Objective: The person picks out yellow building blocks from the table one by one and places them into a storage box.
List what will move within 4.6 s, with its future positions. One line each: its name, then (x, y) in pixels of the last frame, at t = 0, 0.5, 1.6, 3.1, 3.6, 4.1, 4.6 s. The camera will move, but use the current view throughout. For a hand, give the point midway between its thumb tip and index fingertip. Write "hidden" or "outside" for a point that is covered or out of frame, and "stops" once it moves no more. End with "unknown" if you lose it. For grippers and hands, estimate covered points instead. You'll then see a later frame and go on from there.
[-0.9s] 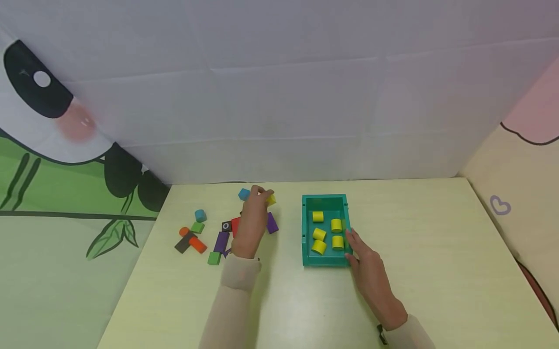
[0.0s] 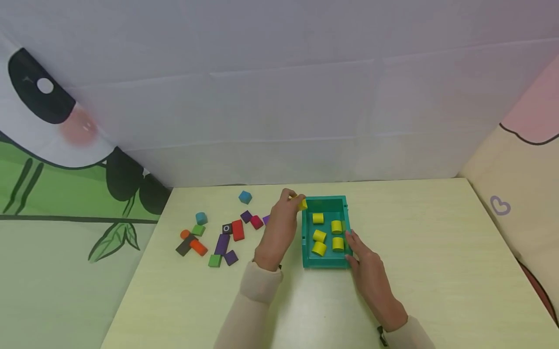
yellow building block: (302, 205) (319, 210) (326, 223) hidden hidden hidden hidden
left hand: (294, 204) (308, 209) (318, 218) (320, 223) stops

